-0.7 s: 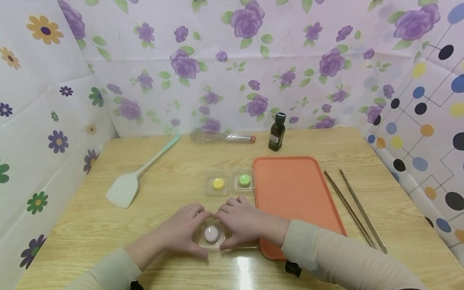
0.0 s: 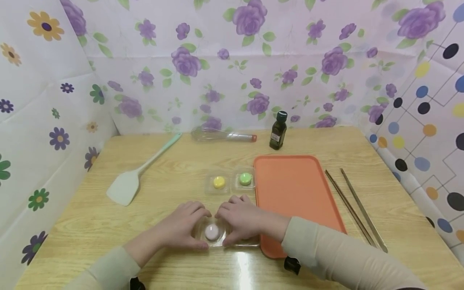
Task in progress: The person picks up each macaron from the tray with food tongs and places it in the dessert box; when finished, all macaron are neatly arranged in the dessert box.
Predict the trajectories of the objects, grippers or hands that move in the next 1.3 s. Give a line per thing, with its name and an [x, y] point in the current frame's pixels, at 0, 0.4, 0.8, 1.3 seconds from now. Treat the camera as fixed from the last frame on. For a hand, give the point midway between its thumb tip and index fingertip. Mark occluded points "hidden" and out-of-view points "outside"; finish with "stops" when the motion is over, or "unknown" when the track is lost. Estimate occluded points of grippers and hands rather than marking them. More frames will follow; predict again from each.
right hand: [217, 228] [217, 227] [218, 223] [229, 212]

